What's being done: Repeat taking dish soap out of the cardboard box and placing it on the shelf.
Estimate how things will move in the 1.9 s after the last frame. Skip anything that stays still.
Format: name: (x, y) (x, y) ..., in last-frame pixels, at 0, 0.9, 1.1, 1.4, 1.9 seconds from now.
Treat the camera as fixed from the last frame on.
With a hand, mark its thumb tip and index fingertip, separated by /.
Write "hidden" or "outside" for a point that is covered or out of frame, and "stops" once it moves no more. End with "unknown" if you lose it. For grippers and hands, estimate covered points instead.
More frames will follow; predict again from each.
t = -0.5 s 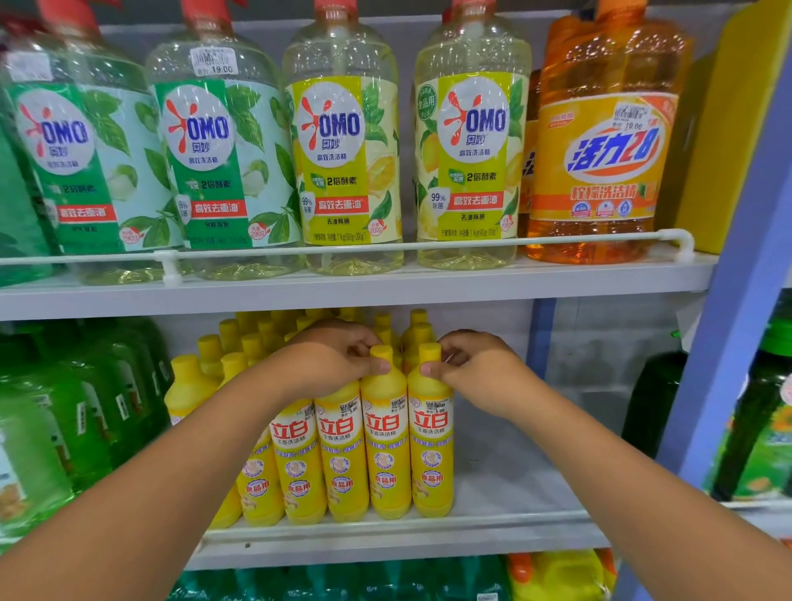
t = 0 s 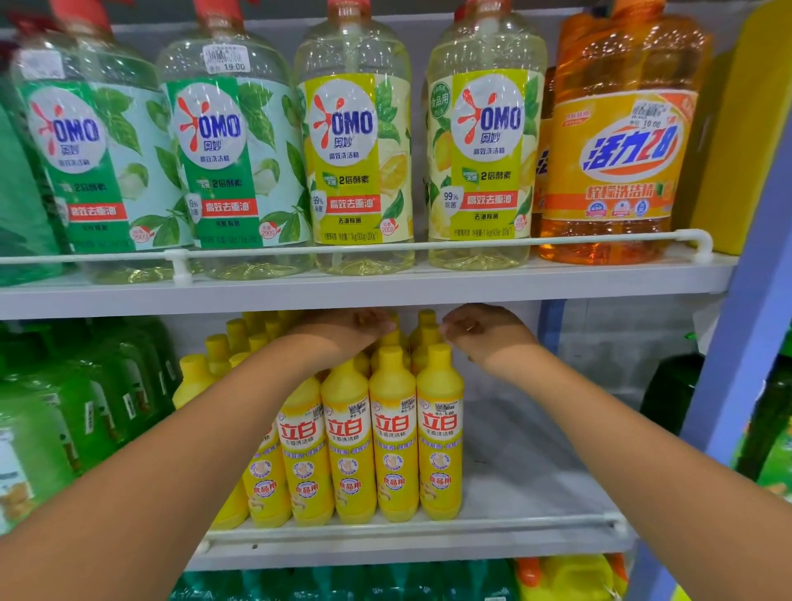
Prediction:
left hand: (395, 319)/(387, 320) (400, 331)/(389, 326) (400, 361)/(391, 342) (400, 362)/(388, 347) (377, 405)/(366, 347)
right hand: (437, 326)/(441, 325) (436, 325)/(439, 330) (424, 370)/(428, 363) (424, 369)/(429, 364) (427, 412)/(442, 367)

